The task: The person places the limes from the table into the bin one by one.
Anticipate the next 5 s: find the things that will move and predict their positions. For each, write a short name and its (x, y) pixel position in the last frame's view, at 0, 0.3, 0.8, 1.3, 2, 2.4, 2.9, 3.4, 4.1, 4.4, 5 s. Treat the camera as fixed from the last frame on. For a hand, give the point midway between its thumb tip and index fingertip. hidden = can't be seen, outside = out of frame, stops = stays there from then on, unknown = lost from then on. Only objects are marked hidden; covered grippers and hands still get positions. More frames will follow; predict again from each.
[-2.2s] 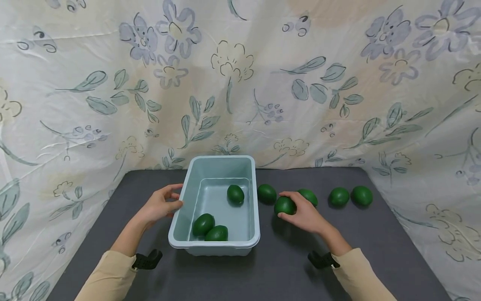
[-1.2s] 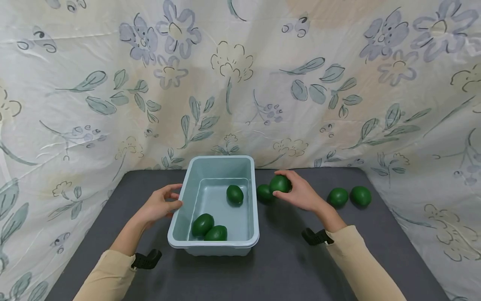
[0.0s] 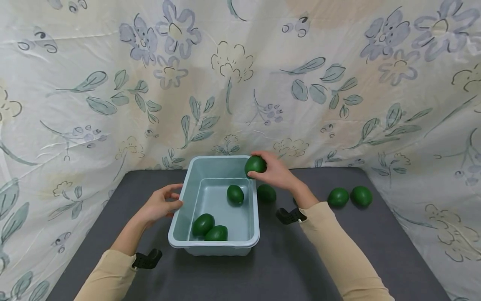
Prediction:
green lime: (256, 166) (245, 166) (232, 167) (223, 170) (226, 206) stops
right hand: (251, 164) (240, 163) (227, 164) (218, 167) (219, 162) (230, 161) (251, 162) (262, 172) (266, 185) (265, 187) (265, 191)

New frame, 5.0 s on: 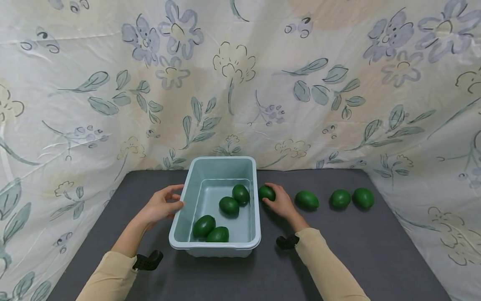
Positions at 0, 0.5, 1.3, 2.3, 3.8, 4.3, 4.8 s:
green lime: (267, 194) (267, 193) (270, 182) (263, 162) (216, 167) (208, 173) (206, 208)
right hand: (266, 192) (266, 190) (269, 180) (262, 160) (215, 164) (206, 169) (204, 170)

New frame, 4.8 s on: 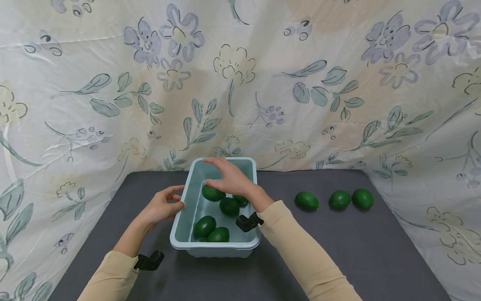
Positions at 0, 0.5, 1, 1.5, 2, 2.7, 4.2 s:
right hand: (205, 171) (211, 167) (233, 163) (258, 165) (282, 174) (305, 185) (305, 197)

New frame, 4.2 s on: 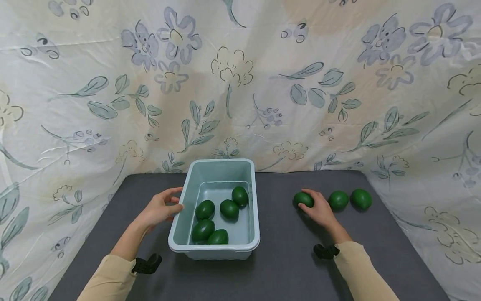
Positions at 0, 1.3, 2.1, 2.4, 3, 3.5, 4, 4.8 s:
green lime: (304, 201) (297, 183) (279, 167) (269, 164) (252, 161) (236, 161) (223, 166) (210, 195)
right hand: (303, 198) (295, 180) (277, 165) (267, 161) (250, 158) (233, 160) (221, 164) (214, 165)

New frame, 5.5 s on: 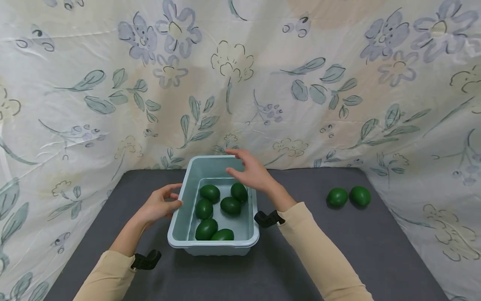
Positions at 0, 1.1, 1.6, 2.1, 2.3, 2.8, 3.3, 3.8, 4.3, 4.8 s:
green lime: (337, 197) (337, 197) (337, 197) (337, 197) (337, 197) (338, 198) (338, 197) (336, 194) (333, 188) (325, 182)
right hand: (228, 161) (284, 171) (313, 173) (330, 178) (335, 181) (336, 189) (337, 191) (336, 189) (331, 182) (324, 176)

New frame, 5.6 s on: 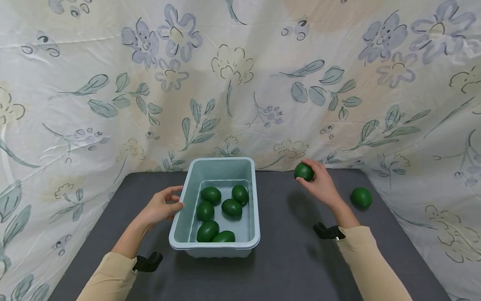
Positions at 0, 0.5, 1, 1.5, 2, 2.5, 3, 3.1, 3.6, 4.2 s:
green lime: (304, 172) (292, 171) (277, 172) (260, 174) (241, 177) (230, 184) (225, 189) (227, 219) stops
right hand: (302, 170) (290, 169) (274, 172) (257, 174) (238, 178) (226, 184) (220, 188) (221, 187) (233, 183) (264, 175)

